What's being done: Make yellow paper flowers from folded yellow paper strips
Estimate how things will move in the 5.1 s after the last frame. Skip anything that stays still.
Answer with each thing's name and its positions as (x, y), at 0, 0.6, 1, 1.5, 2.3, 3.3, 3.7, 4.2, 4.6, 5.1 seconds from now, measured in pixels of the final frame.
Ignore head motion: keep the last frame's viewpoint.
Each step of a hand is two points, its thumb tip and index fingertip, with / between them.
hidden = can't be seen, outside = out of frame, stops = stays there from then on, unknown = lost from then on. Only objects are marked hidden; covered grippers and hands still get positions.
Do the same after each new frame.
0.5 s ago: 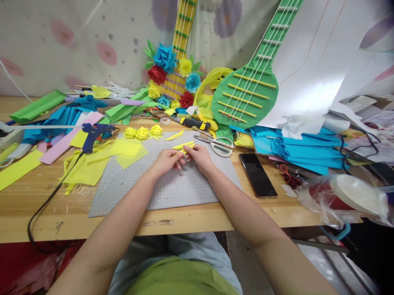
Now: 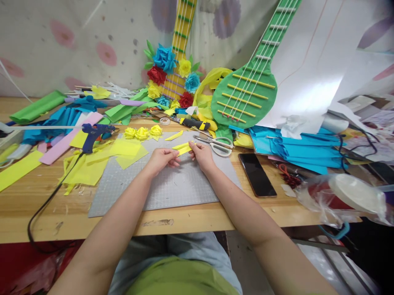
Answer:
folded yellow paper strips: (183, 148) (183, 147) (188, 143) (193, 140) (179, 152) (183, 147) (183, 146) (185, 147) (187, 146) (184, 149)
single folded yellow paper strip: (175, 136) (175, 136) (175, 136) (175, 136) (175, 136) (175, 136) (175, 136) (175, 136) (178, 133) (185, 137)
left hand: (181, 152)/(179, 156) (179, 151)/(176, 156) (172, 141)/(171, 145) (184, 147)/(181, 147) (183, 150)/(181, 150) (183, 152)/(185, 158) (184, 152)/(183, 157) (172, 135)/(172, 137) (176, 142)/(173, 136) (179, 143)/(179, 140)
right hand: (188, 140)/(189, 150) (185, 146)/(189, 150) (199, 138)/(203, 144) (201, 137)/(203, 144) (182, 153)/(184, 155) (183, 146)/(188, 151) (183, 146)/(187, 146) (192, 142)/(195, 146) (193, 142)/(197, 145) (191, 144)/(194, 147)

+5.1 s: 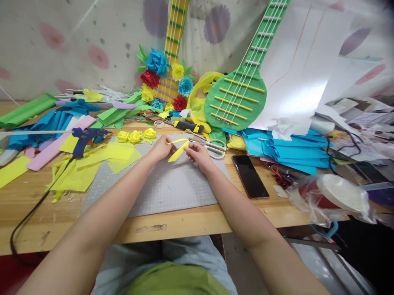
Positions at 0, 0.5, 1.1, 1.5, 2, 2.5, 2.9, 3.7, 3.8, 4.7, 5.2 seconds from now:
folded yellow paper strips: (178, 152) (177, 154) (175, 154) (175, 151) (175, 153) (174, 153) (171, 154) (172, 154) (172, 154) (169, 154) (172, 151)
left hand: (173, 146)/(173, 143) (176, 158)/(183, 154) (178, 155)/(181, 158) (174, 157)/(176, 160) (169, 155)/(172, 153) (169, 153)/(170, 152) (165, 155)/(166, 152) (165, 154)/(165, 153) (164, 153)/(164, 153) (170, 156)/(170, 148) (176, 152)/(176, 154)
right hand: (184, 147)/(188, 150) (182, 149)/(185, 151) (178, 151)/(181, 153) (178, 151)/(182, 145) (181, 153)/(181, 153) (180, 154)/(177, 151) (180, 154)/(177, 153) (180, 154)/(176, 153) (180, 154)/(176, 152) (179, 153)/(173, 153) (174, 149)/(176, 149)

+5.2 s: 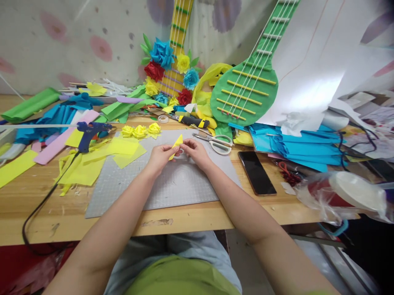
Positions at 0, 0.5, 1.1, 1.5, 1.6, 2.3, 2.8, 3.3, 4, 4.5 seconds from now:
folded yellow paper strips: (177, 146) (181, 148) (181, 148) (180, 145) (180, 145) (181, 141) (187, 141) (183, 142) (177, 149) (175, 153)
left hand: (182, 146)/(181, 149) (185, 152)/(184, 155) (187, 151)/(184, 154) (184, 150)/(182, 154) (185, 150)/(182, 154) (185, 150)/(181, 153) (181, 149)/(180, 154) (182, 149)/(177, 157) (178, 147)/(175, 154) (176, 145)/(171, 154)
right hand: (180, 144)/(181, 143) (183, 143)/(186, 148) (183, 142)/(187, 148) (180, 143)/(184, 150) (179, 144)/(184, 151) (179, 145)/(183, 150) (183, 142)/(190, 148) (180, 146)/(186, 151) (178, 153)/(181, 154) (177, 157)/(181, 158)

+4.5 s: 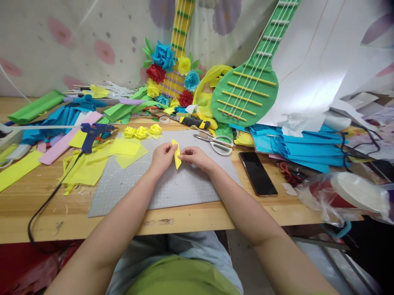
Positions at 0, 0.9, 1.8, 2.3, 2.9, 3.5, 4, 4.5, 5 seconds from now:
folded yellow paper strips: (177, 153) (179, 147) (177, 147) (162, 145) (157, 142) (162, 144) (168, 148) (172, 153) (175, 152)
small white tape roll: (164, 120) (164, 120) (164, 120) (164, 120) (162, 121) (174, 138) (183, 152) stops
left hand: (177, 145)/(172, 154) (174, 140)/(177, 146) (183, 144)/(186, 147) (162, 140)/(167, 141) (158, 140)/(156, 137) (167, 141)/(166, 143) (173, 145)/(171, 149) (177, 147)/(177, 152) (178, 152)/(177, 153)
right hand: (178, 157)/(182, 158) (179, 152)/(181, 154) (179, 149)/(180, 152) (181, 148)/(182, 151) (165, 123)/(164, 119) (177, 138)/(177, 140) (188, 147)/(189, 151) stops

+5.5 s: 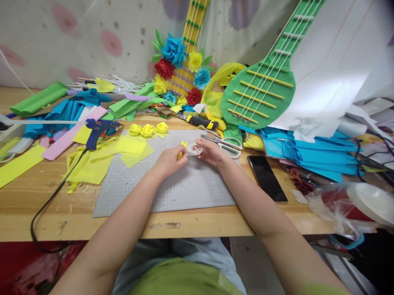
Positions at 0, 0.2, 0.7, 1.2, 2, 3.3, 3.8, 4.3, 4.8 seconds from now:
folded yellow paper strips: (182, 150) (181, 152) (179, 162) (184, 167) (179, 161) (180, 146) (183, 148) (187, 147) (182, 146)
small white tape roll: (195, 149) (192, 147) (196, 151) (203, 155) hidden (201, 152) (203, 151) (203, 150) (198, 158)
left hand: (186, 156)/(186, 157) (187, 156)/(185, 157) (188, 155)/(187, 158) (192, 165)/(190, 167) (185, 156)/(188, 157) (183, 147)/(178, 137) (188, 150)/(188, 150) (189, 151)/(189, 154) (184, 148)/(185, 149)
right hand: (196, 141)/(196, 143) (200, 137)/(194, 134) (192, 147)/(196, 148) (199, 143)/(200, 147) unknown

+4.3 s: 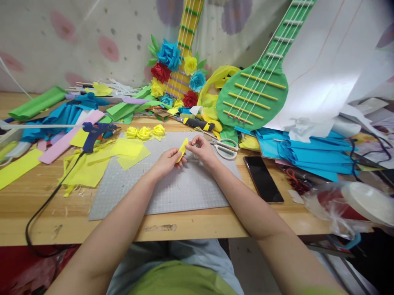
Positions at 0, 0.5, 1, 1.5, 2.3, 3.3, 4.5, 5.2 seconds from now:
small white tape roll: (198, 152) (192, 159) (193, 158) (193, 158) (193, 158) (195, 159) (193, 156) (195, 159)
right hand: (185, 146)/(194, 144) (182, 152)/(185, 153) (181, 152)/(186, 154) (183, 152)/(186, 154) (182, 152)/(187, 154) (185, 157)/(184, 153) (183, 150)/(184, 150) (183, 151)/(185, 151)

